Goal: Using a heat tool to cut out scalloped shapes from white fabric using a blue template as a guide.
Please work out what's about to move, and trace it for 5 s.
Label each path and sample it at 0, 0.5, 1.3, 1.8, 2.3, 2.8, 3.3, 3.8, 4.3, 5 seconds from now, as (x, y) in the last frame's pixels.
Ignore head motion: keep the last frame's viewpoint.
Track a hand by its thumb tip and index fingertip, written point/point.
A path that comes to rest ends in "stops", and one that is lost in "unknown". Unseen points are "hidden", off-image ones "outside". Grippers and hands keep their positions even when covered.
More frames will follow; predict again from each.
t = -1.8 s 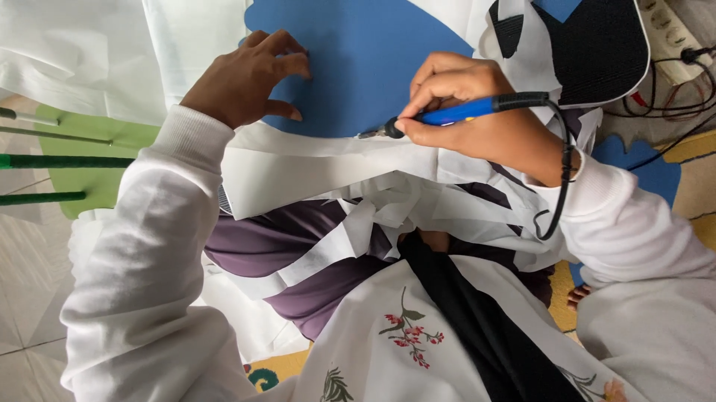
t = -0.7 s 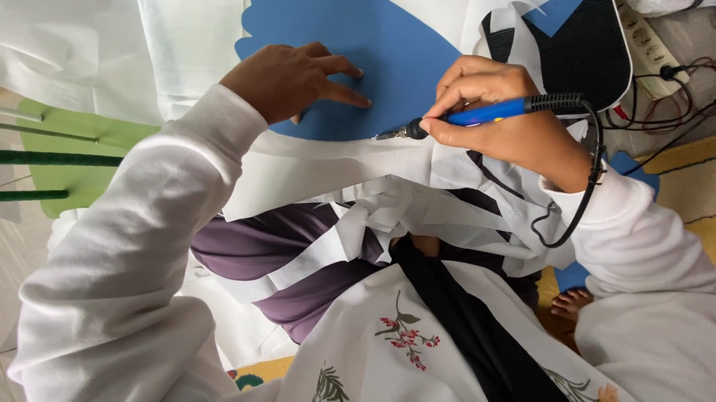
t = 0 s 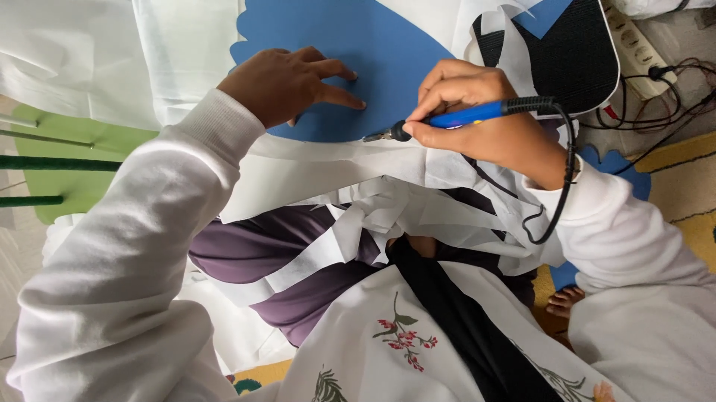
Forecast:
blue soldering iron: (463, 116) (480, 108) (485, 102) (487, 101) (497, 97) (512, 97) (535, 91) (508, 96) (538, 88) (543, 85)
left hand: (289, 109)/(360, 104) (317, 99)/(359, 108) (326, 99)/(357, 109) (325, 99)/(357, 107) (337, 106)/(356, 111) (330, 106)/(375, 112) (336, 105)/(375, 114) (334, 105)/(375, 114) (349, 114)/(372, 122) (365, 107)/(399, 109)
right hand: (406, 131)/(410, 124) (421, 125)/(425, 118) (425, 117)/(434, 111) (426, 117)/(434, 110) (436, 113)/(448, 108) (449, 111)/(459, 108) (471, 108)/(479, 100) (447, 113)/(457, 108) (474, 107)/(485, 100) (480, 103)/(491, 98)

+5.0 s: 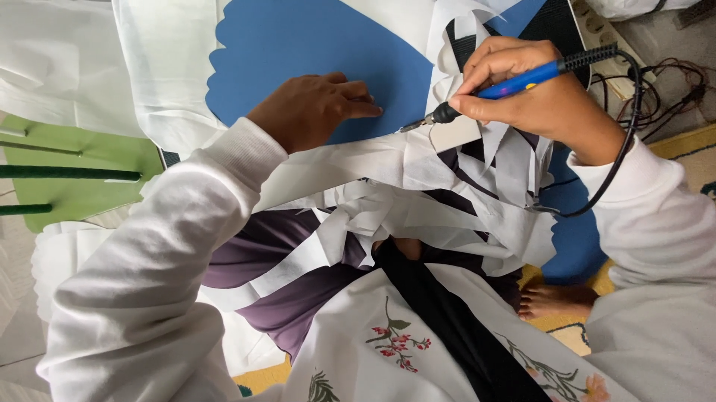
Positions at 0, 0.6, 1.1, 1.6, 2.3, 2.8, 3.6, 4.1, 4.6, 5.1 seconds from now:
blue soldering iron: (510, 86) (504, 87) (526, 79) (535, 73) (546, 70) (550, 71) (528, 77) (609, 29) outside outside
left hand: (344, 111)/(377, 112) (345, 111)/(377, 112) (343, 108)/(375, 114) (344, 114)/(376, 116) (351, 114)/(376, 114) (349, 113)/(378, 115) (349, 113)/(377, 113) (346, 113)/(378, 114) (336, 113)/(380, 114) (327, 112)/(379, 111)
right hand: (451, 105)/(461, 100) (443, 107)/(453, 103) (466, 101)/(476, 94) (473, 95)/(483, 90) (482, 93)/(492, 85) (485, 90)/(495, 85) (467, 99)/(474, 94) (526, 47)/(541, 39) outside outside

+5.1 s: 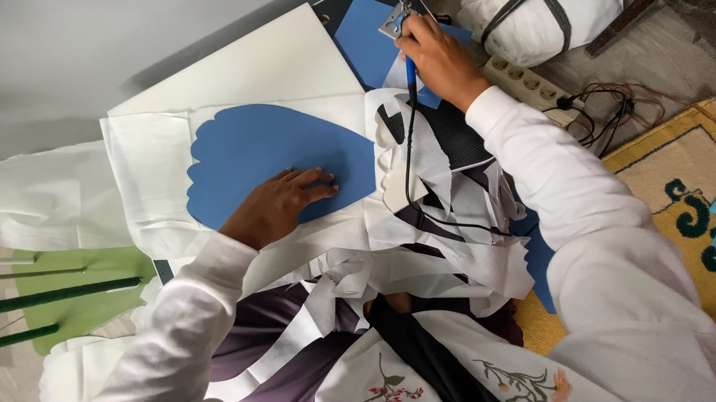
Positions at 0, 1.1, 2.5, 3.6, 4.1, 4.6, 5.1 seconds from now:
blue soldering iron: (409, 61) (413, 56) (470, 21) (496, 28) (487, 31) (451, 38) (411, 59)
small metal soldering iron stand: (395, 22) (395, 22) (398, 17) (398, 34) (390, 37) (394, 34) (387, 36)
left hand: (291, 200)/(334, 191) (290, 199)/(333, 191) (379, 77)/(375, 35) (405, 69)/(387, 43) (398, 58)/(377, 39) (387, 79)/(355, 53) (343, 75)/(312, 37)
right hand: (407, 50)/(402, 44) (409, 63)/(422, 49) (462, 18)/(468, 8) (489, 28)/(496, 20) (480, 32)/(486, 22) (447, 49)/(451, 37) (405, 65)/(414, 52)

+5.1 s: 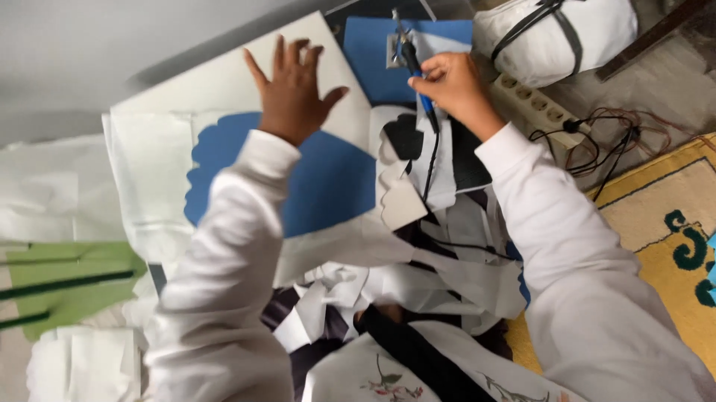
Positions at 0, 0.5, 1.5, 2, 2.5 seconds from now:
blue soldering iron: (417, 76) (409, 96) (393, 94) stops
blue scalloped petal template: (284, 176) (284, 176) (284, 176) (265, 179) (271, 177)
long white fabric sheet: (150, 184) (150, 184) (121, 203) (129, 204) (121, 214)
left hand: (346, 90)/(317, 50) (173, 201)/(144, 170) (156, 250)/(151, 260) (157, 250)/(159, 237) (151, 254)/(151, 243)
right hand: (410, 82)/(420, 69) (404, 80)/(419, 76) (227, 222)/(219, 209) (181, 240)/(189, 212) (176, 250)/(194, 218)

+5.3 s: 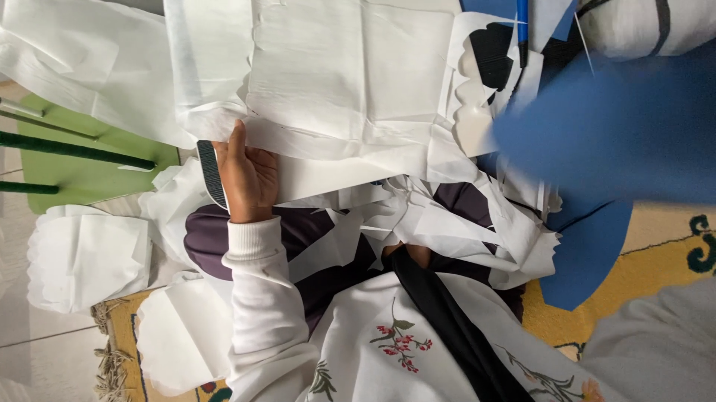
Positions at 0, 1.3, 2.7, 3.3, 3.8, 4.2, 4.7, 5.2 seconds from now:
blue scalloped petal template: (621, 128) (444, 280) stops
white scalloped fabric petal: (349, 69) (339, 73) (345, 66) (360, 67) (366, 58) (352, 51) (347, 57) (350, 60)
long white fabric sheet: (208, 67) (188, 80) (201, 79) (191, 84) stops
left hand: (234, 134)/(225, 127) (242, 137)/(220, 126) (238, 91)/(226, 57) (259, 105)/(211, 75) (295, 143)/(229, 105) (325, 162)/(299, 114) (355, 192)/(339, 157) (393, 203)/(374, 156)
right hand: (673, 360)/(622, 318) (300, 116)/(276, 85) (283, 120)/(261, 72) (286, 102)/(273, 53) (286, 87)/(286, 33) (321, 103)/(308, 46) (315, 96)/(304, 43) (331, 107)/(318, 51)

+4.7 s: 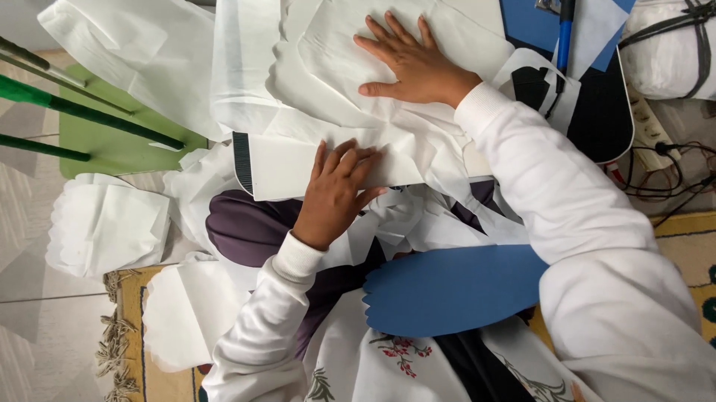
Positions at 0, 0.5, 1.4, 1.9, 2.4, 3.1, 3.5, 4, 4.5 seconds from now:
white scalloped fabric petal: (392, 58) (397, 61) (398, 66) (394, 56) (393, 54) (391, 51) (375, 76) (366, 82) (355, 110)
long white fabric sheet: (244, 69) (247, 64) (248, 69) (251, 65) (257, 61) (278, 57) stops
left hand: (388, 188)/(378, 151) (424, 204)/(412, 155) (437, 217)/(412, 156) (446, 233)/(451, 166) (451, 232)/(453, 164) (379, 93)/(348, 84) (348, 102)/(318, 55) (329, 110)/(286, 77) (312, 130)/(281, 93)
right hand: (362, 89)/(357, 38) (376, 102)/(369, 47) (408, 101)/(395, 40) (401, 96)/(393, 44) unknown

